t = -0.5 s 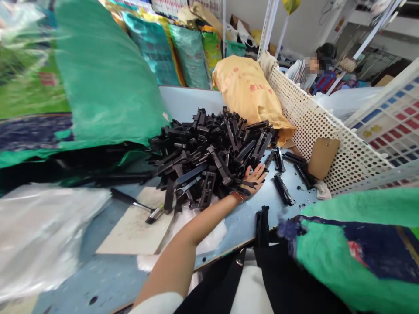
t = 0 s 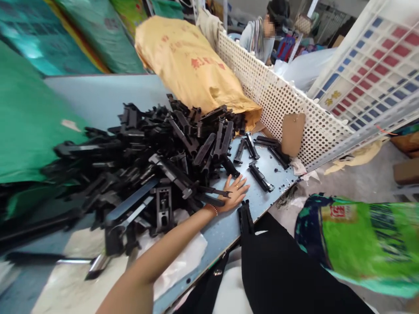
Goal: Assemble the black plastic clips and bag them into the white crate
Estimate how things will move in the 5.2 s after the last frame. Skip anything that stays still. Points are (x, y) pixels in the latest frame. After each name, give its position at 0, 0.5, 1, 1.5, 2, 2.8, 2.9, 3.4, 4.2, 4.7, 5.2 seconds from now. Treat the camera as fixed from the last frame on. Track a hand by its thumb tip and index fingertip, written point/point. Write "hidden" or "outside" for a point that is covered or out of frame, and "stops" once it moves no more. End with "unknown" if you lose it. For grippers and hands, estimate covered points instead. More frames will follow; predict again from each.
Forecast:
heap of black plastic clips: (157, 161) (161, 158) (169, 149) (156, 155) (167, 165) stops
black plastic clip: (245, 220) (245, 220) (235, 217) (257, 196) (253, 206) (226, 239) (229, 232) (230, 223) (228, 235) (228, 235) hidden
black plastic clip: hidden hidden hidden hidden hidden hidden hidden (246, 155) (236, 212) (206, 237) (218, 223)
left hand: (244, 194)/(249, 187) (254, 190)/(253, 204) (215, 198)/(218, 179) (203, 179)/(209, 167) (235, 202)/(237, 189) (218, 220)/(224, 212) (220, 218)/(220, 210) (222, 215)/(214, 204) (240, 224)/(229, 205) (213, 235)/(198, 225) (237, 216)/(224, 201)

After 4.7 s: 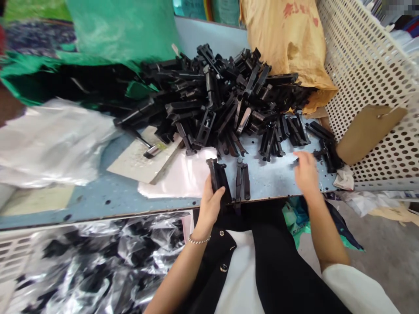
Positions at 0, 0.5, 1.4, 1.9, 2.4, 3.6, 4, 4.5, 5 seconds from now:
black plastic clip: (219, 181) (234, 175) hidden hidden hidden hidden hidden hidden hidden
left hand: (225, 184)/(219, 170) (253, 180)/(248, 162) (222, 176)/(212, 162) (236, 176)/(232, 162) (258, 181)/(252, 167) (227, 174)/(218, 165) (239, 173)/(233, 161) (260, 170)/(259, 156) (244, 178)/(245, 166)
right hand: (295, 164)/(287, 155) (270, 194)/(266, 190) (241, 191)/(241, 193) (310, 149)/(302, 147) (275, 178)/(270, 175) (275, 169)/(274, 163) (274, 149)/(279, 144) (279, 181)/(274, 170) (257, 171)/(253, 173)

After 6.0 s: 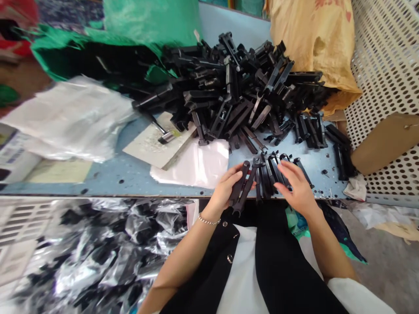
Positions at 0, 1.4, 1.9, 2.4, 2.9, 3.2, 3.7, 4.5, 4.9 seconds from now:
black plastic clip pair: (241, 188) (222, 144) (224, 176) hidden hidden hidden hidden hidden hidden
black plastic clip pair: (262, 179) (262, 179) (262, 179) (257, 169) (251, 178) (233, 174) (232, 176) (105, 235) (1, 273)
small clear plastic bag: hidden (206, 164) (218, 168) hidden hidden hidden hidden hidden hidden
small clear plastic bag: hidden hidden hidden hidden (209, 162) (211, 163) (209, 165) (140, 218) (31, 262)
left hand: (243, 170)/(245, 164) (197, 169)/(210, 164) (223, 198)/(236, 180) unknown
right hand: (278, 183)/(277, 167) (231, 159)/(227, 163) (227, 183)/(224, 189) (256, 190)/(259, 173) (262, 193)/(261, 172) (251, 177)/(237, 178) (246, 175)/(234, 183) (234, 205)/(227, 191) (269, 187)/(276, 171)

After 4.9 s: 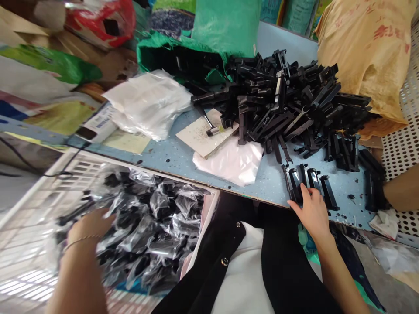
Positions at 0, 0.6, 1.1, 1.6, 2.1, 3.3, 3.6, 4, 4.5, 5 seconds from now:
black plastic clip pair: (293, 184) (293, 167) (271, 165) (249, 173) (89, 212) hidden hidden hidden hidden hidden
black plastic clip pair: (313, 181) (313, 181) (313, 181) (313, 181) (310, 183) (266, 146) (258, 184) (242, 175) hidden hidden
black plastic clip pair: (328, 192) (328, 192) (328, 192) (328, 192) (328, 192) (328, 192) (328, 192) (328, 192) (326, 190) (312, 186)
small clear plastic bag: hidden (242, 162) (245, 163) (245, 166) (99, 209) hidden hidden hidden hidden hidden
left hand: (120, 205)/(112, 211) (245, 166)/(245, 170) (232, 165)/(243, 157) (248, 201)/(261, 187) (102, 212)/(94, 213) (234, 165)/(242, 167) (234, 168)/(247, 152) (245, 207)/(257, 192) unknown
right hand: (291, 198)/(301, 184) (298, 184)/(284, 183) (279, 182)/(266, 181) (245, 210)/(246, 184) (306, 197)/(313, 185) (270, 162)/(266, 161) (271, 193)/(257, 197) (245, 212)/(244, 190) (322, 198)/(337, 194) (310, 198)/(308, 191)

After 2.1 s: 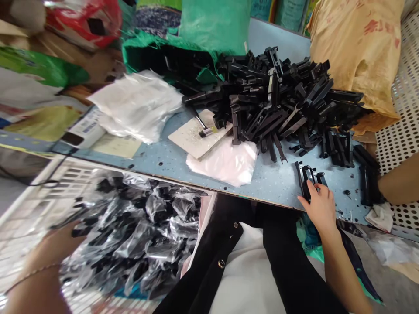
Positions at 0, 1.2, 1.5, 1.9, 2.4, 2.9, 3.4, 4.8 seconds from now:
black plastic clip pair: (306, 181) (259, 145) (252, 184) (233, 178) hidden hidden hidden hidden
black plastic clip pair: (322, 181) (322, 181) (322, 181) (322, 181) (321, 187) (307, 184) (258, 149) hidden
left hand: (91, 221)/(84, 222) (229, 166)/(236, 168) (229, 169)/(241, 153) (241, 209)/(251, 193) unknown
right hand: (302, 195)/(309, 182) (264, 161)/(260, 160) (267, 192)/(253, 197) (241, 213)/(239, 191) (318, 195)/(332, 190) (305, 196)/(304, 189) (260, 158)/(255, 159) (282, 164)/(281, 158)

